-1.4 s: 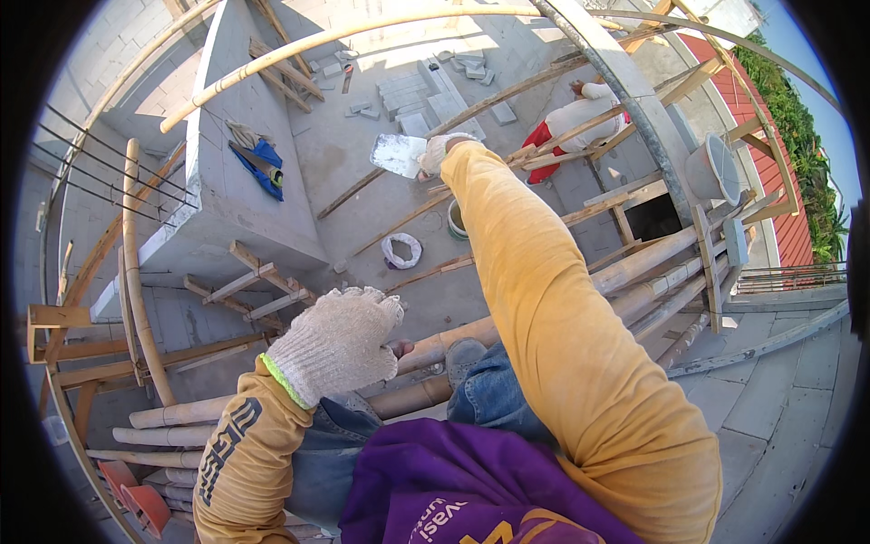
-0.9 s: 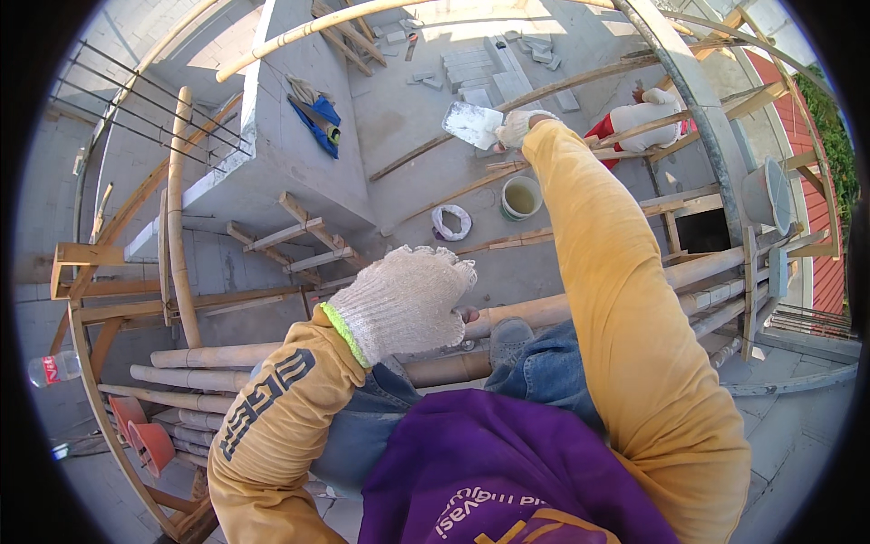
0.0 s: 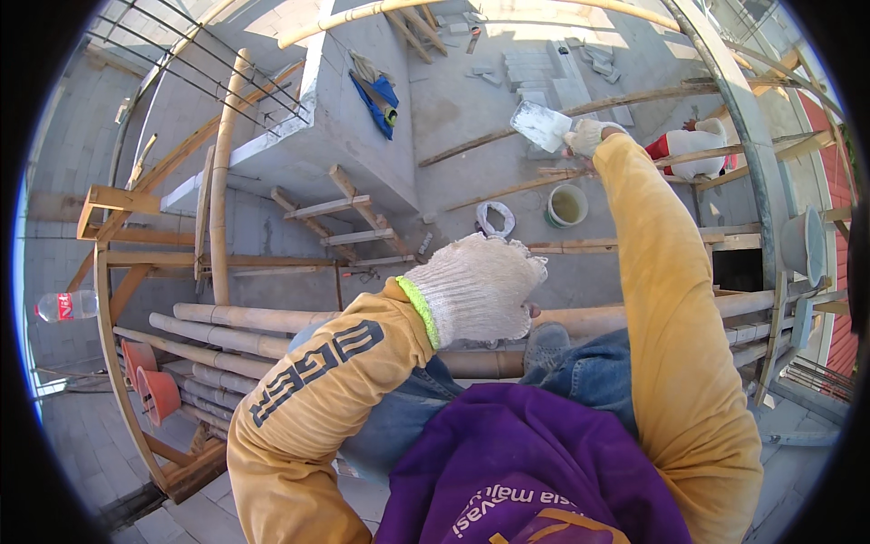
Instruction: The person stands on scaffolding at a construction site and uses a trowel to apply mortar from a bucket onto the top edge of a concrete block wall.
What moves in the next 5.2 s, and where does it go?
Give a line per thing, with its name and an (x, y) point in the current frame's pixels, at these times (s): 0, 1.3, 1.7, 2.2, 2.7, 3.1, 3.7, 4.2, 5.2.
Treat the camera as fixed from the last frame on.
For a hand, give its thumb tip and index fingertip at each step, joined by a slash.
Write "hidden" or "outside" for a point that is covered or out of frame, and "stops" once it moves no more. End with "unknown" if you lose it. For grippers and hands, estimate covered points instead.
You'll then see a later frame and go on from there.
right hand: (565, 138)/(574, 155) (566, 139)/(577, 153) (564, 137)/(577, 155) (563, 155)/(571, 146) (565, 155)/(568, 145) (563, 155)/(567, 146) (562, 154)/(566, 144) stops

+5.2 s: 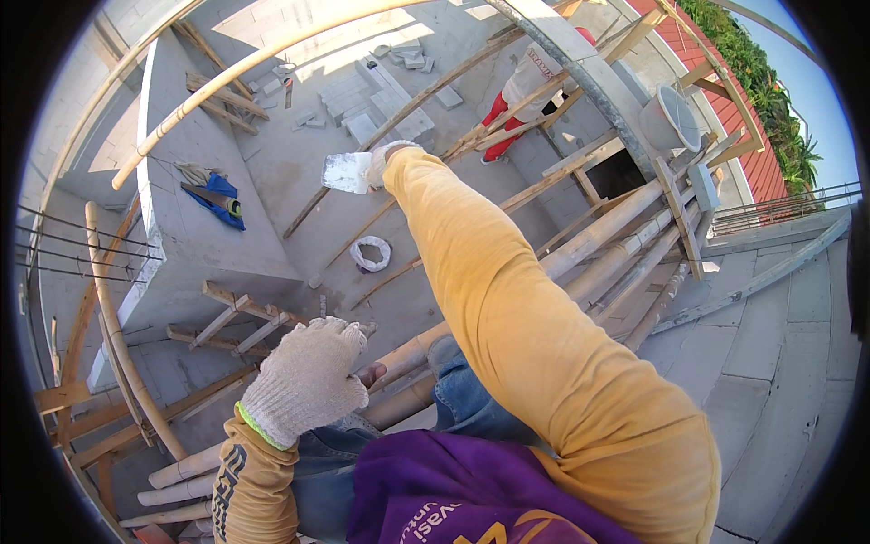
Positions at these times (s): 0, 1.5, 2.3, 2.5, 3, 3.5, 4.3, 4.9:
metal trowel with wooden handle: (352, 173) (774, 394) (780, 330) (793, 265) (790, 314) (799, 251) (790, 55) hidden
left hand: (371, 370)/(351, 340) (125, 426)/(135, 424) (613, 249)/(602, 260) (637, 214)/(621, 228) (560, 412)/(544, 408) (575, 445)/(562, 440) unknown
right hand: (369, 192)/(374, 176) (779, 442)/(759, 467) (785, 359)/(781, 385) (799, 291)/(793, 308) (799, 327)/(794, 347) (810, 275)/(807, 296) unknown

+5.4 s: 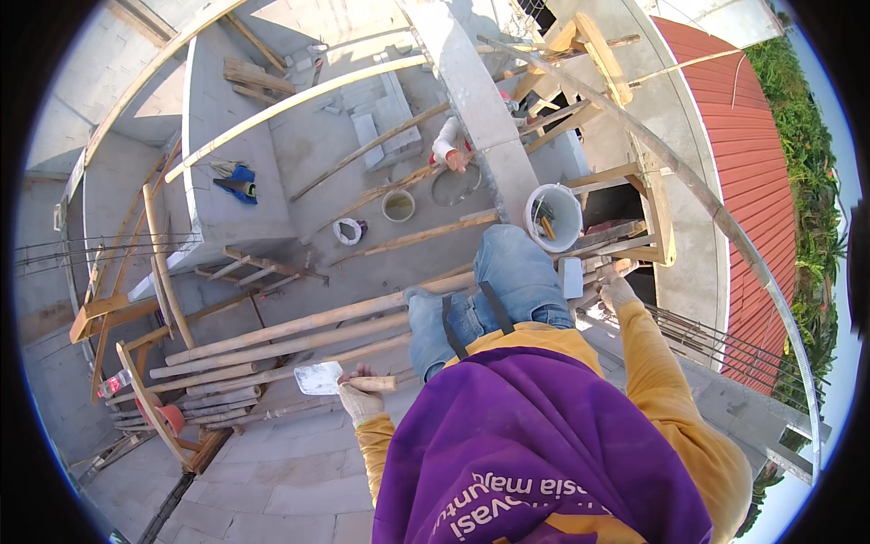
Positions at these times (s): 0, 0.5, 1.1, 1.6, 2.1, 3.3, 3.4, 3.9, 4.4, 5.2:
metal trowel with wooden handle: (328, 379) (382, 353) (418, 342) (420, 338) (353, 440) outside outside (277, 530) (244, 514) (219, 497)
dark bucket of mortar: (455, 184) (455, 184) (455, 184) (406, 194) (389, 268) (271, 338) (254, 345) (206, 360) (173, 378) (134, 416)
left hand: (340, 374)/(353, 374) (389, 348)/(405, 344) (439, 336)/(454, 339) (442, 329)/(459, 331) (375, 427)/(386, 424) (381, 539)/(393, 540) (354, 541)/(364, 542) (280, 522)/(285, 525) (250, 512)/(253, 517) (212, 492)/(220, 495)
right hand: (598, 287)/(598, 287) (561, 197)/(558, 197) (467, 204)/(478, 199) (467, 189)/(468, 191) (459, 176)/(462, 180) (338, 226)/(337, 231) (317, 235)/(316, 240) (230, 268)/(235, 269) (178, 305)/(182, 304) (131, 384)/(133, 384)

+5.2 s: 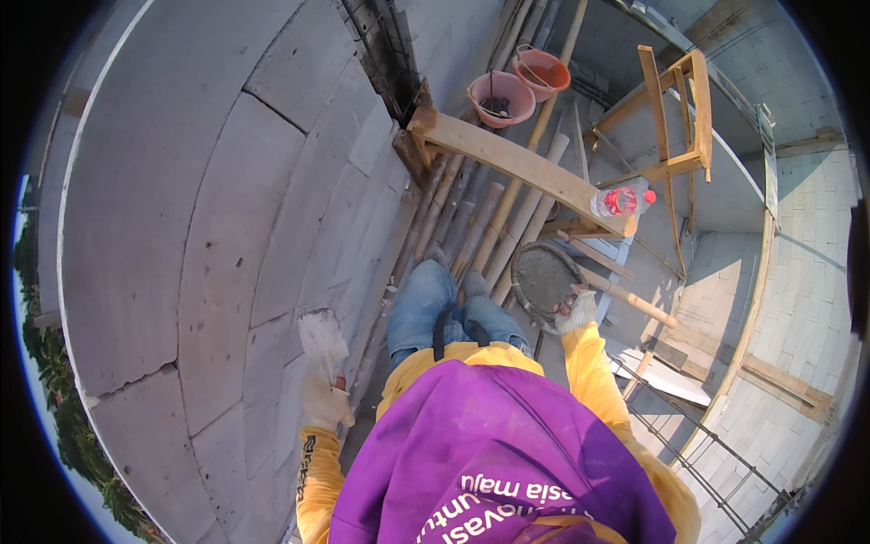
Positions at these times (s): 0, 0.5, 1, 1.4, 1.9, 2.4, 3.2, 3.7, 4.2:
metal trowel with wooden handle: (326, 348) (321, 354) (321, 285) (364, 158) (488, 78) (529, 118) (507, 160) (509, 151) (510, 150)
dark bucket of mortar: (548, 286) (511, 149) (491, 137) stops
left hand: (341, 372)/(330, 372) (346, 377)/(343, 386) (341, 307)/(329, 308) (389, 186)/(383, 198) (473, 86)/(461, 91) unknown
right hand: (577, 285)/(574, 286) (546, 135)/(544, 137) (536, 133)/(533, 135) (543, 141)/(547, 140) (525, 121)/(522, 106) (556, 134)/(555, 132) (505, 161)/(511, 169) (506, 157)/(511, 162) (504, 157)/(510, 162)

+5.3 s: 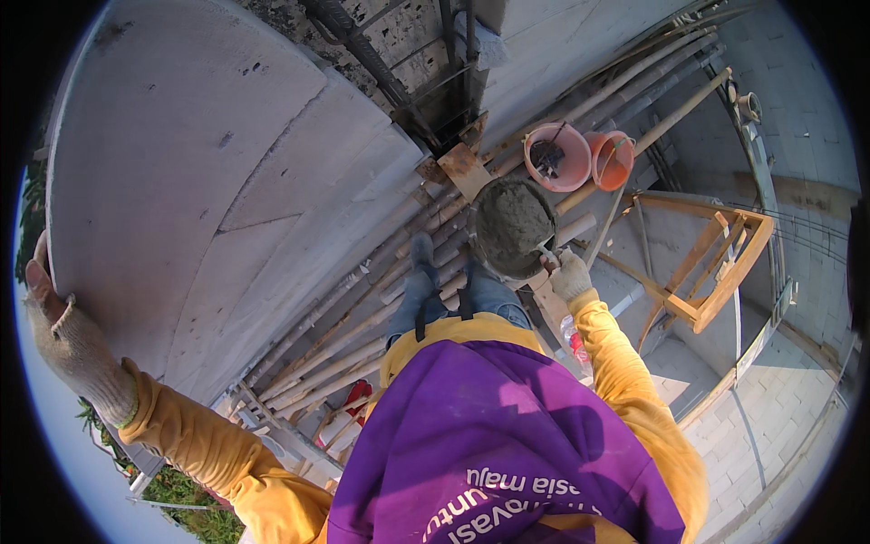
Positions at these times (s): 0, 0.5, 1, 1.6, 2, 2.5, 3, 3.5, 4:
metal trowel with wooden handle: (533, 231) (456, 137) (494, 161) (539, 203) (530, 227) (524, 233) (528, 235) (537, 240) (458, 137)
left hand: (37, 279)/(53, 232) (37, 288)/(48, 249) (42, 279)/(48, 243) (48, 296)/(51, 255) (49, 304)/(51, 265) (50, 288)/(50, 250) (51, 275)/(49, 237) (49, 271)/(49, 231) (38, 291)/(43, 245)
right hand: (542, 256)/(552, 260) (462, 134)/(469, 147) (528, 185)/(526, 191) (541, 224)/(542, 223) (535, 246)/(537, 245) (524, 245)/(530, 248) (540, 255)/(536, 249) (553, 265)/(561, 265) (468, 135)/(476, 153)

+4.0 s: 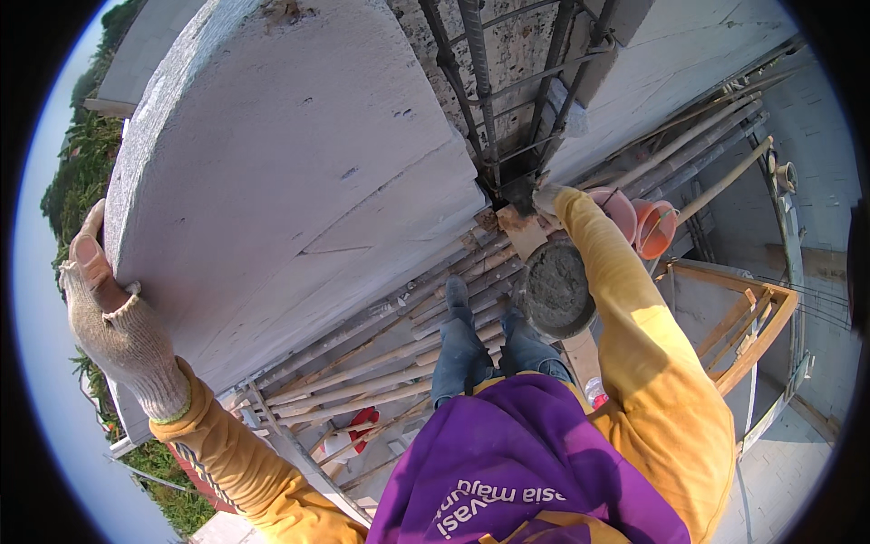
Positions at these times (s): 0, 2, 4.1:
metal trowel with wooden handle: (522, 193) (574, 278) (584, 293)
right hand: (532, 193)/(536, 212) (577, 305)/(581, 299) (602, 318)/(606, 322)

